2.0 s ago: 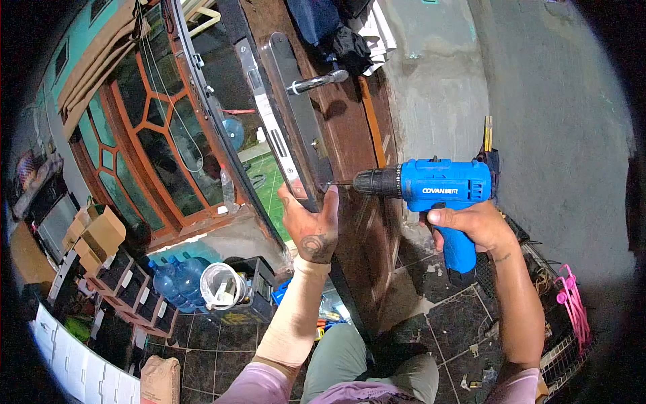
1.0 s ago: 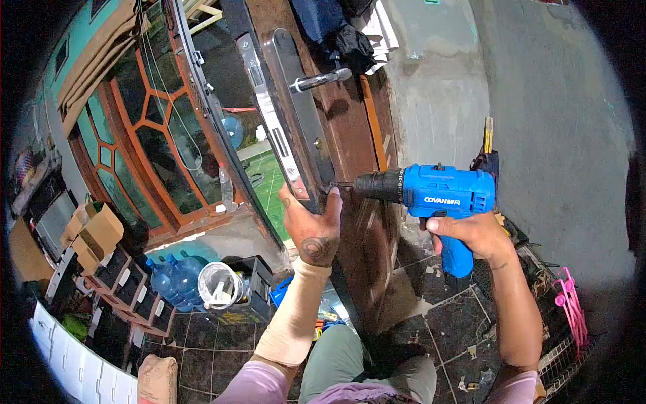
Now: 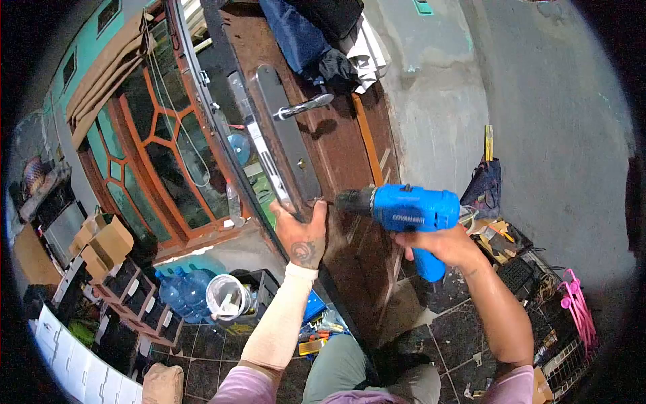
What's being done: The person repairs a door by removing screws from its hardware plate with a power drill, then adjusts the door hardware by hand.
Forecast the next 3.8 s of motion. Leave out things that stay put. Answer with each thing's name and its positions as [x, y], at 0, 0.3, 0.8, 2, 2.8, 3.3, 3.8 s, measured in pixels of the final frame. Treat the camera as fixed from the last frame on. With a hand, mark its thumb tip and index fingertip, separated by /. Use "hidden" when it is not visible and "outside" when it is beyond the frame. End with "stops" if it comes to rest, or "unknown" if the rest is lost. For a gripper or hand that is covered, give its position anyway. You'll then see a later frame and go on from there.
blue cordless drill: [414, 212] [434, 235] [486, 362] outside stops
wooden door with lever handle: [333, 167] [333, 166] [401, 234] [473, 195] [453, 137] [455, 141] [443, 213]
left hand: [320, 200]/[290, 195] [324, 197]/[289, 194] [381, 194]/[339, 189] [533, 179]/[500, 162] [472, 76]/[461, 66] [473, 82]/[456, 62] [441, 115]/[431, 94]
right hand: [400, 242]/[397, 228] [417, 258]/[415, 238] [479, 360]/[478, 361] outside [499, 249]/[517, 237] [494, 252]/[513, 241] [476, 256]/[496, 249]

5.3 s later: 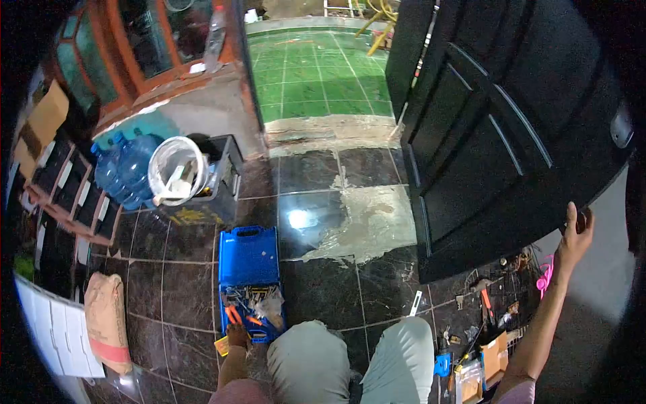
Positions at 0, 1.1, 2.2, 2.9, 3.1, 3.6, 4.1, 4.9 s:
wooden door with lever handle: [505, 131] hidden hidden outside outside outside stops
open blue tool case: [249, 283] [204, 287] stops
left hand: [247, 327]/[240, 318] [203, 213]/[189, 196] unknown

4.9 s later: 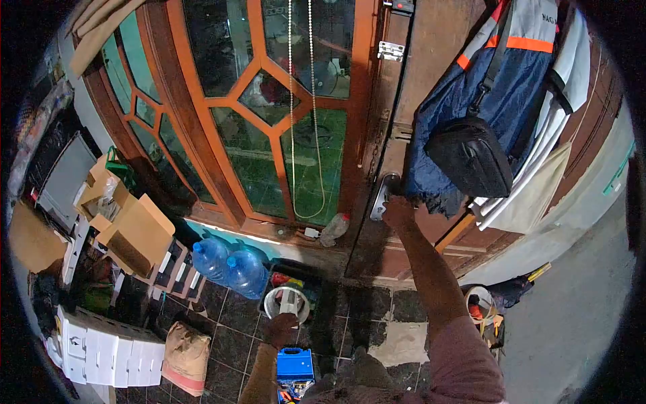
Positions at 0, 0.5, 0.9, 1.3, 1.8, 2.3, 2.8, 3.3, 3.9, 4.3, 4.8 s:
wooden door with lever handle: [464, 167] [464, 175] [479, 194] [481, 204] [464, 191] [452, 185] [449, 190] [451, 186] [448, 185] [454, 200] [449, 203]
left hand: [288, 322]/[292, 316] [290, 336]/[293, 333] [309, 337]/[313, 335] [358, 350]/[359, 347] [325, 363]/[327, 360] [319, 344]/[319, 343] [317, 346]/[320, 346] [318, 347]/[320, 348] [314, 356]/[316, 353] [322, 355]/[323, 352] [327, 360]/[331, 359]
right hand: [389, 207]/[391, 202] [381, 213]/[388, 211] [392, 264]/[397, 257] [399, 296]/[404, 291] [388, 235]/[390, 232] [384, 204]/[389, 199] [384, 201]/[392, 198] [390, 202]/[395, 190] [386, 204]/[394, 197] [385, 227]/[391, 217] [385, 238]/[394, 232]

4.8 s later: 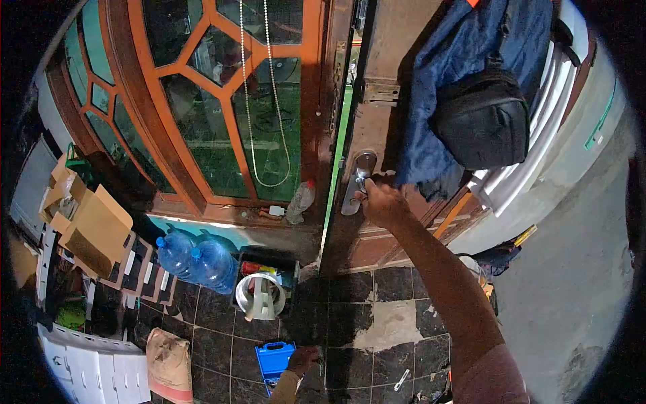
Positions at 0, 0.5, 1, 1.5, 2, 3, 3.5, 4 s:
wooden door with lever handle: [429, 146] [431, 151] [420, 147] [423, 139] [422, 141] [498, 228] [559, 296] [558, 339]
left hand: [312, 351]/[316, 350] [302, 346]/[302, 344] [296, 344]/[299, 343] [293, 347]/[292, 343] [291, 344]/[292, 342] outside outside [469, 402]/[467, 398]
right hand: [358, 194]/[368, 188] [353, 171]/[367, 171] [350, 154]/[361, 150] [357, 160]/[361, 151] [354, 158]/[361, 153] [429, 325]/[437, 317] [502, 369]/[503, 367] [542, 351]/[544, 348]

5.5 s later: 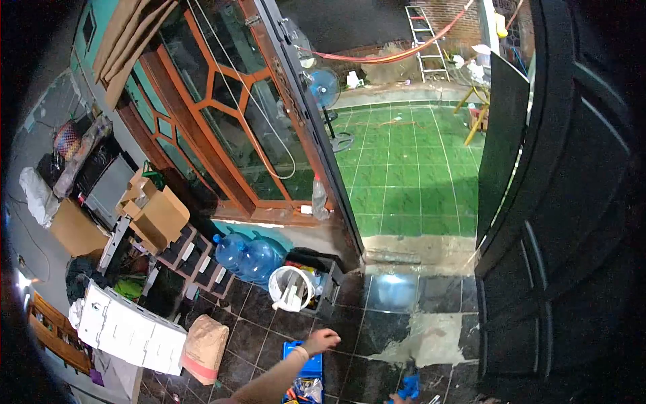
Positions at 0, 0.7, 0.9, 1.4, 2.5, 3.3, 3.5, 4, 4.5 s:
blue cordless drill: [409, 387] [403, 155] [390, 134] [365, 118] [358, 115] [360, 112] [357, 113] [354, 104] [357, 105]
left hand: [339, 339]/[339, 339] [314, 148]/[303, 145] [311, 130]/[294, 129] [301, 113]/[292, 111] [300, 114]/[296, 116] [302, 110]/[294, 116] [301, 113]/[294, 118] [303, 109]/[292, 112] [303, 111]/[292, 113]
right hand: [395, 386]/[402, 383] [395, 166]/[398, 162] [388, 136]/[384, 143] [362, 117]/[358, 118] [352, 116]/[350, 117] [354, 119]/[353, 114] [351, 120]/[348, 115] [349, 108]/[341, 96] [351, 110]/[344, 99]

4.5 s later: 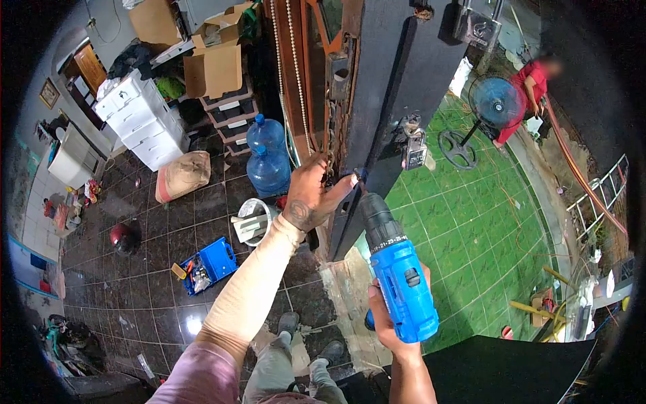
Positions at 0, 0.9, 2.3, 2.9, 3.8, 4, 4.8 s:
blue cordless drill: [401, 287] [402, 292] [397, 297] [378, 290] [375, 288] stops
small metal screw: [360, 180] [363, 182] [334, 228] [330, 230] [331, 234] [333, 233] hidden
left hand: [353, 178]/[342, 157] [345, 179]/[360, 181] [330, 225]/[326, 224] [327, 235]/[332, 226] [327, 232]/[332, 229] [330, 231]/[336, 227] [342, 223]/[347, 219]
right hand: [372, 292]/[402, 260] [371, 299]/[399, 269] [371, 307]/[378, 289] [354, 297]/[361, 281] [351, 293]/[358, 278] stops

